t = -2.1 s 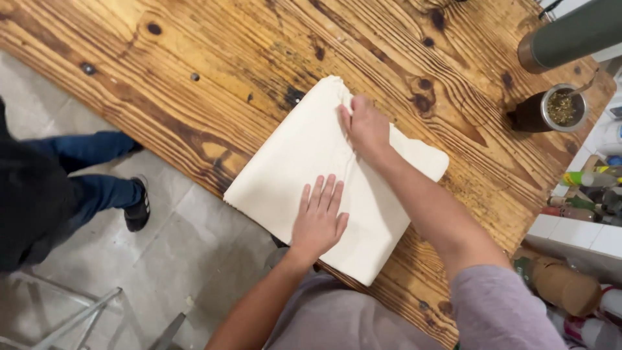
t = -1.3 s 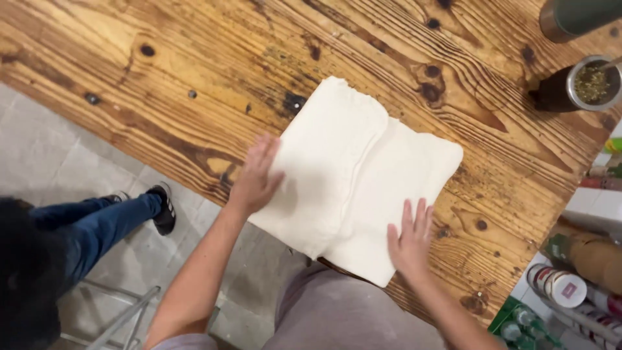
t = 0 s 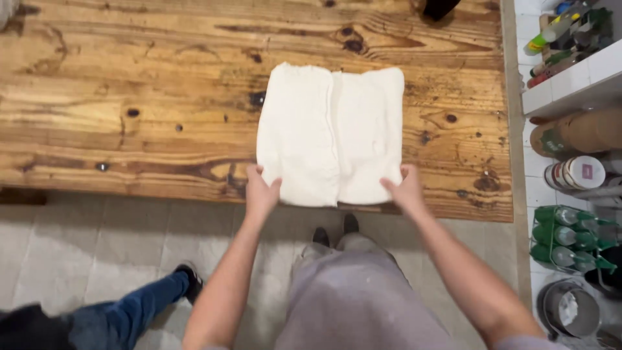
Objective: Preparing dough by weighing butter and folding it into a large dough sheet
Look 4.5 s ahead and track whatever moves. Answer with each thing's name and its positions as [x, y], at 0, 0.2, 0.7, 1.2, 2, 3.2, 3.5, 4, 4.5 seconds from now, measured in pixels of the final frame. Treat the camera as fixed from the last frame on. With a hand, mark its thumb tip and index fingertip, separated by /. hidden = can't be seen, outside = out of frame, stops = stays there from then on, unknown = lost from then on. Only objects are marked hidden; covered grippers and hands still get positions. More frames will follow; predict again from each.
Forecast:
folded white dough sheet: [332, 138] [335, 140] [334, 144] [335, 135] [333, 147] [348, 108] [314, 79] [316, 81] [315, 96]
left hand: [279, 181]/[260, 169] [274, 187]/[262, 179] [272, 139]/[259, 130] [325, 102]/[312, 79] [292, 85]/[261, 89] [252, 78]/[233, 49] [248, 78]/[225, 74] [277, 141]/[264, 138] [326, 148]/[310, 128]
right hand: [383, 181]/[401, 168] [400, 183]/[412, 171] [395, 134]/[412, 123] [356, 107]/[370, 86] [377, 94]/[399, 90] [450, 39]/[464, 12] [383, 61]/[392, 56] [384, 118]/[392, 112] [345, 110]/[345, 92]

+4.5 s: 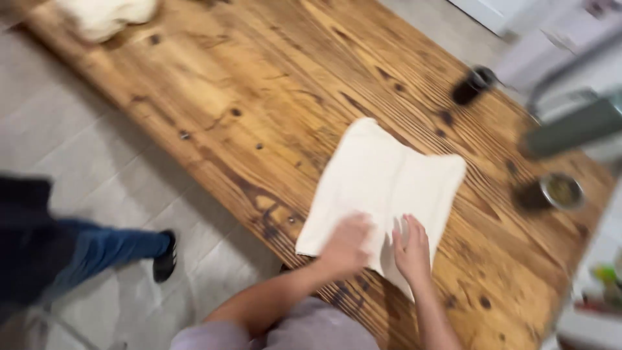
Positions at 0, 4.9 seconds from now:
right hand: [398, 232]/[408, 217] outside

